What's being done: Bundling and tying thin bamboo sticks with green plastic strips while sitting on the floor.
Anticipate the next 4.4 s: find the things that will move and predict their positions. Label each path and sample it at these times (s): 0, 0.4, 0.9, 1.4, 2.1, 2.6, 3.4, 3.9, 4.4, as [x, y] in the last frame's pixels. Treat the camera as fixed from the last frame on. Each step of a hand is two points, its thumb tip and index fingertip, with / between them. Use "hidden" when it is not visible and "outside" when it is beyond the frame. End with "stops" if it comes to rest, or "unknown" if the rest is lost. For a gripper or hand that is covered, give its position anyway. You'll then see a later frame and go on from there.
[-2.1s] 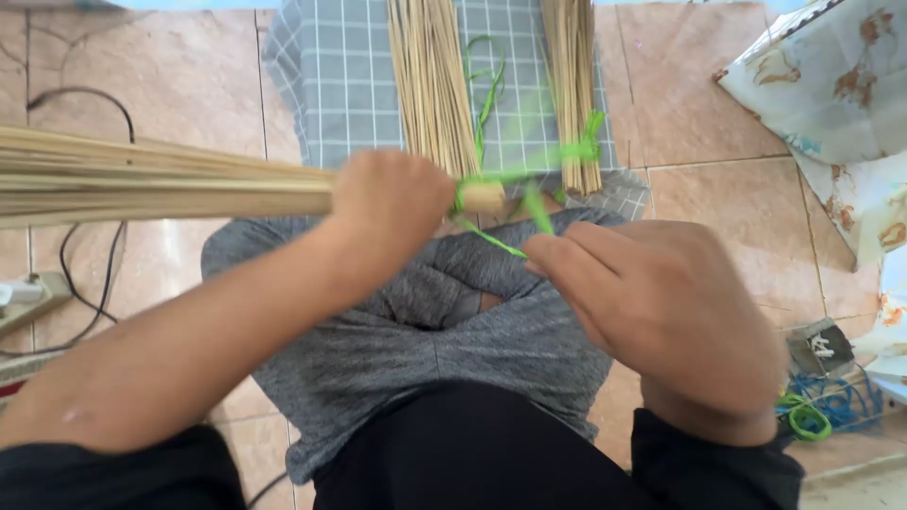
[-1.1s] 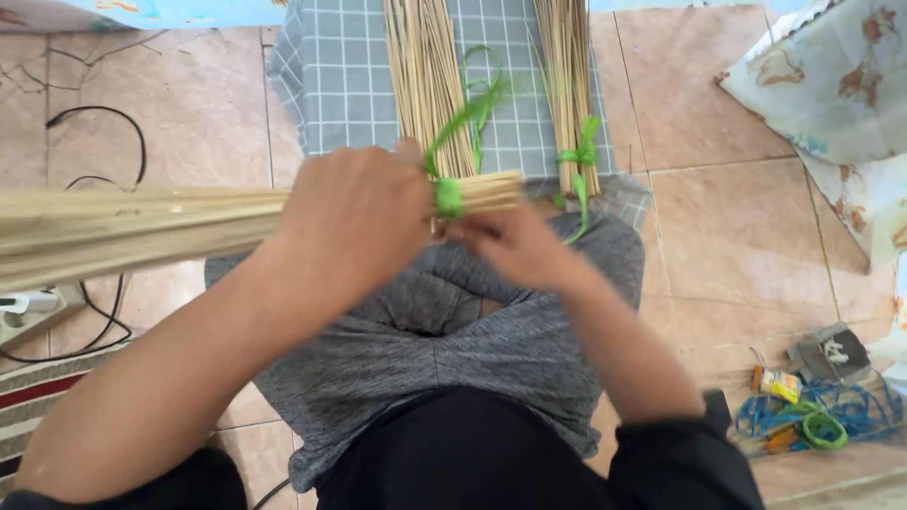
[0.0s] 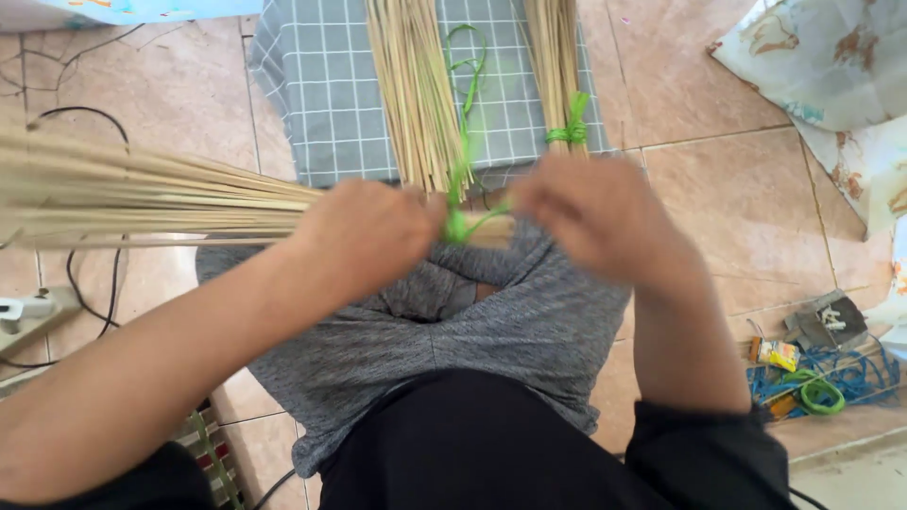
bundle of bamboo sticks: [227, 210] [201, 217] [461, 168] [388, 288] [406, 255] stops
green plastic strip: [456, 222] [437, 182] [443, 188] [438, 172] [448, 115] [451, 117] [472, 122] [485, 112] [455, 138]
left hand: [411, 215]/[408, 217] [394, 183]/[385, 181] [434, 162]/[453, 170] [427, 156]/[444, 172] [424, 120]/[440, 81] [433, 117]/[430, 110] [475, 134]/[464, 120] [461, 132]/[454, 119] [451, 135]/[449, 129]
right hand: [527, 204]/[518, 208] [501, 229]/[500, 238] [460, 211]/[456, 213] [450, 173]/[469, 192] [467, 125]/[467, 118] [455, 122]/[464, 114] [458, 142]/[461, 122] [470, 119]/[458, 134] [463, 126]/[484, 63]

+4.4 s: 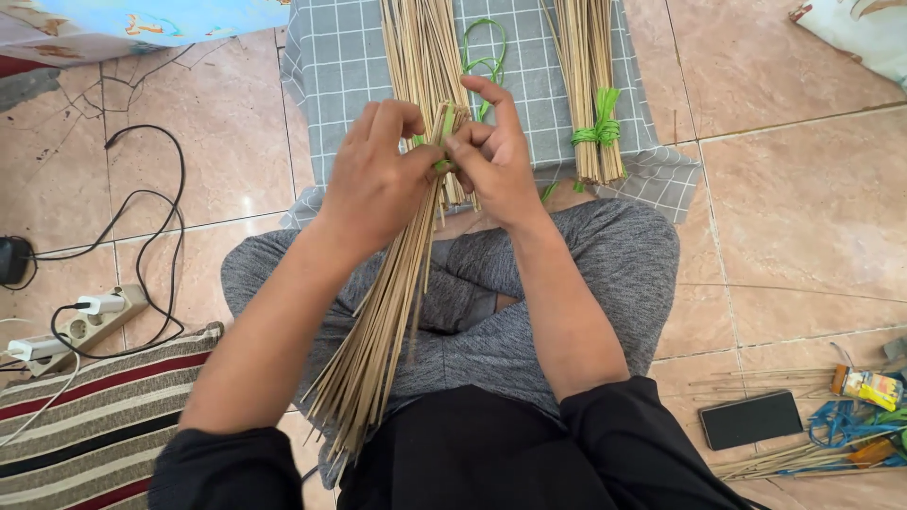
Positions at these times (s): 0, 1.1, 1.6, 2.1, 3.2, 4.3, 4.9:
bundle of bamboo sticks: [397, 283] [403, 286] [389, 283] [409, 294] [512, 43] [522, 59] [522, 59]
green plastic strip: [441, 159] [447, 169] [422, 165] [471, 162] hidden [538, 149] [538, 149]
bundle of bamboo sticks: [422, 60] [422, 60] [422, 60] [422, 60] [422, 60] [417, 85] [420, 78]
left hand: [434, 157]/[431, 152] [434, 143]/[444, 149] [387, 122]/[402, 131] [396, 158]/[398, 125] [300, 177]/[301, 169] [416, 129]/[396, 123] [413, 123]/[404, 108]
right hand: [450, 146]/[467, 79] [467, 166]/[462, 189] [471, 196]/[466, 211] [450, 173]/[450, 181] [526, 125]/[513, 93] [456, 164]/[458, 148] [448, 167]/[458, 149]

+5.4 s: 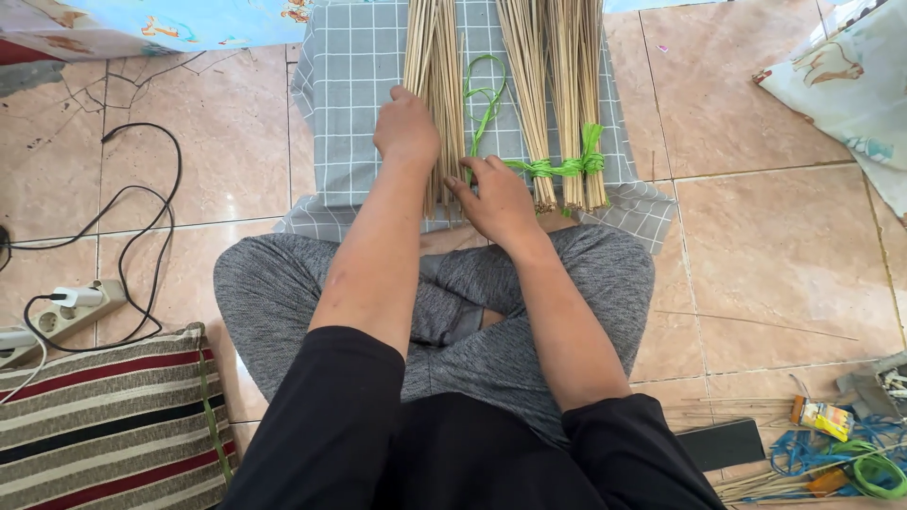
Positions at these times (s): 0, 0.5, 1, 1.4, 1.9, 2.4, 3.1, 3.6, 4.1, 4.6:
bundle of bamboo sticks: [434, 82] [416, 85] [407, 84] [386, 82] [407, 95] [421, 109] stops
left hand: [419, 124]/[401, 107] [414, 117]/[404, 127] [410, 114]/[407, 115] [401, 104]/[397, 113] [419, 130]/[414, 128] [419, 146]/[405, 132] [419, 149]/[402, 136] [424, 135]/[404, 131] [435, 135]/[412, 127] [458, 152]/[414, 135]
right hand: [451, 182]/[464, 162] [451, 182]/[465, 164] [452, 180]/[464, 162] [454, 177]/[465, 158] [447, 173]/[456, 149] [468, 176]/[478, 164] [474, 174]/[486, 168] [460, 190]/[470, 167] [465, 199]/[469, 187] [459, 206]/[454, 195]

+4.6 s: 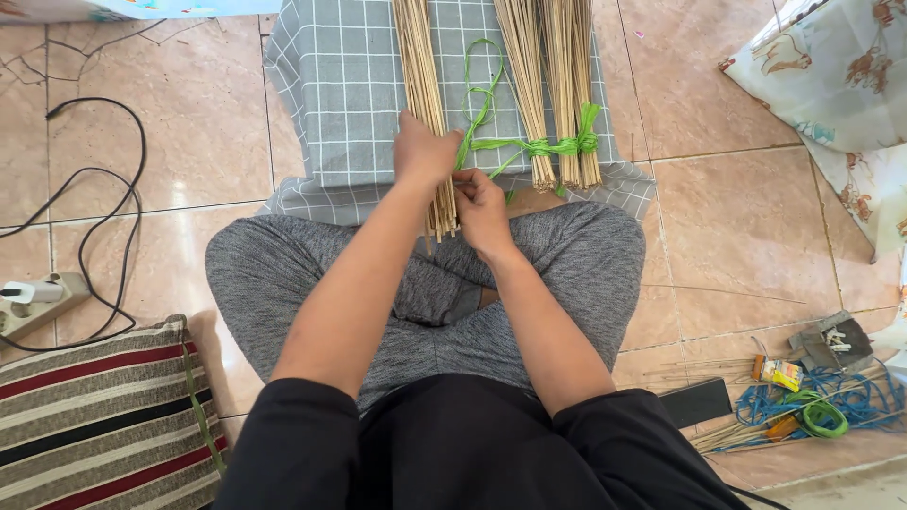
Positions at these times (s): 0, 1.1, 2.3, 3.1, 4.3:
bundle of bamboo sticks: [422, 88] [471, 78] outside [456, 4] [420, 27]
left hand: [453, 132]/[406, 114] [475, 202]/[455, 181] [449, 87]/[438, 69] [457, 90]/[448, 82] [456, 75]/[439, 106]
right hand: [453, 188]/[448, 177] [492, 140]/[501, 91] [382, 14]/outside [387, 29]/outside [463, 23]/outside

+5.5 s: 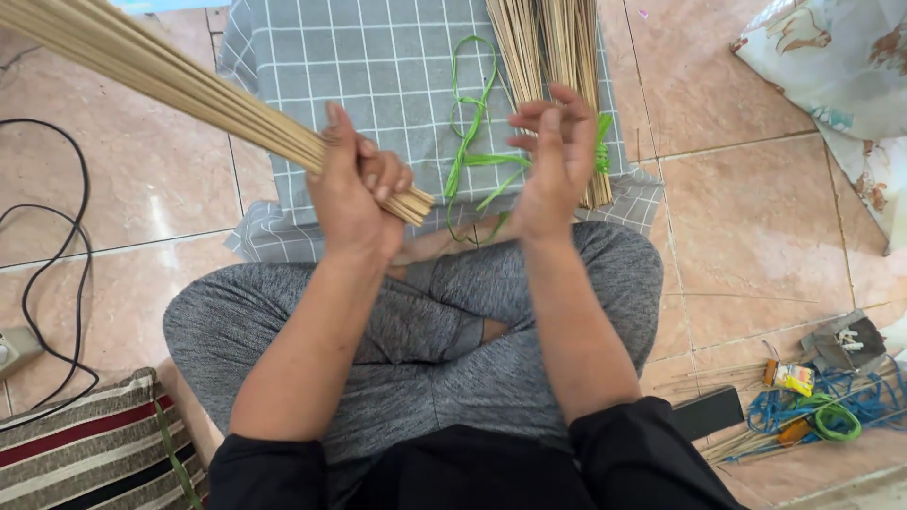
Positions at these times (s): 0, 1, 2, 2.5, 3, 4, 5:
bundle of bamboo sticks: [198, 92] [342, 75] [128, 110] [152, 98] [95, 112] [209, 107] [266, 92]
green plastic strip: [472, 125] [498, 113] [460, 141] [399, 166] [409, 185] [482, 161] [485, 157]
left hand: [318, 117]/[363, 158] [411, 121]/[421, 125] [242, 103]/[240, 85] [209, 106]/[219, 81] [112, 106]/[190, 132] [343, 137]/[381, 183] [449, 194]/[309, 176]
right hand: [557, 108]/[554, 84] [541, 116]/[550, 111] [768, 138]/[754, 119] unknown

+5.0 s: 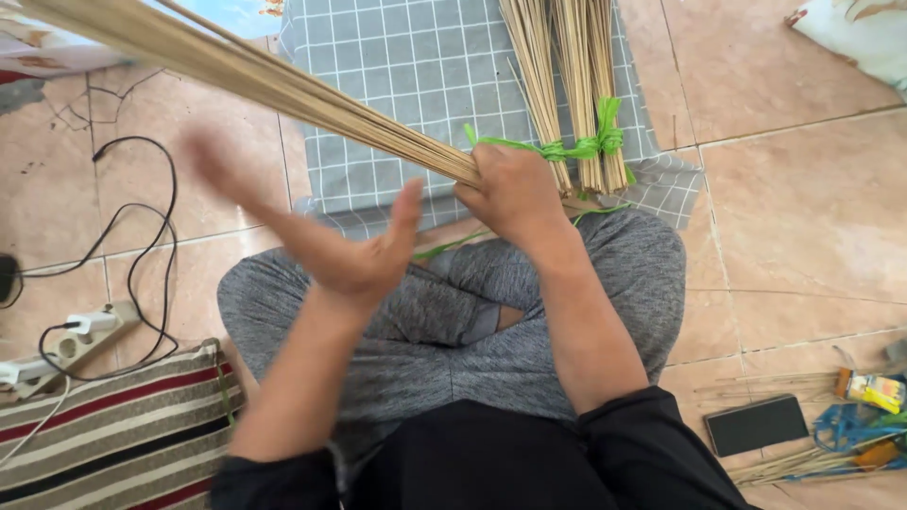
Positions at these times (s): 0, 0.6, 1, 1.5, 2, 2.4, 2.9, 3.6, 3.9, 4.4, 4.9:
bundle of bamboo sticks: [283, 88] [177, 167] [206, 216] [241, 242] [212, 198] [232, 243] [235, 240] [228, 244] [247, 242] [239, 241] [247, 274]
green plastic strip: [472, 137] [475, 148] [480, 141] [473, 142] [438, 152] [476, 198] [443, 156] [433, 186] [483, 238] [442, 228] [494, 209]
left hand: [430, 171]/[281, 144] [394, 202]/[375, 199] [440, 230]/[427, 171] [465, 233]/[456, 206] [393, 168]/[404, 146] [424, 239]/[430, 223] [403, 177]/[409, 169] [390, 197]/[386, 188] [427, 241]/[437, 231] [405, 222]/[409, 212] [425, 221]/[422, 211]
right hand: [454, 184]/[484, 175] [453, 226]/[461, 168] [571, 157]/[433, 148] [580, 147]/[536, 46] [492, 214]/[485, 211] [468, 183]/[459, 181] [457, 234]/[455, 227] [469, 262]/[460, 253] [494, 210]/[490, 222] [509, 280]/[520, 284] [475, 283]/[466, 282]

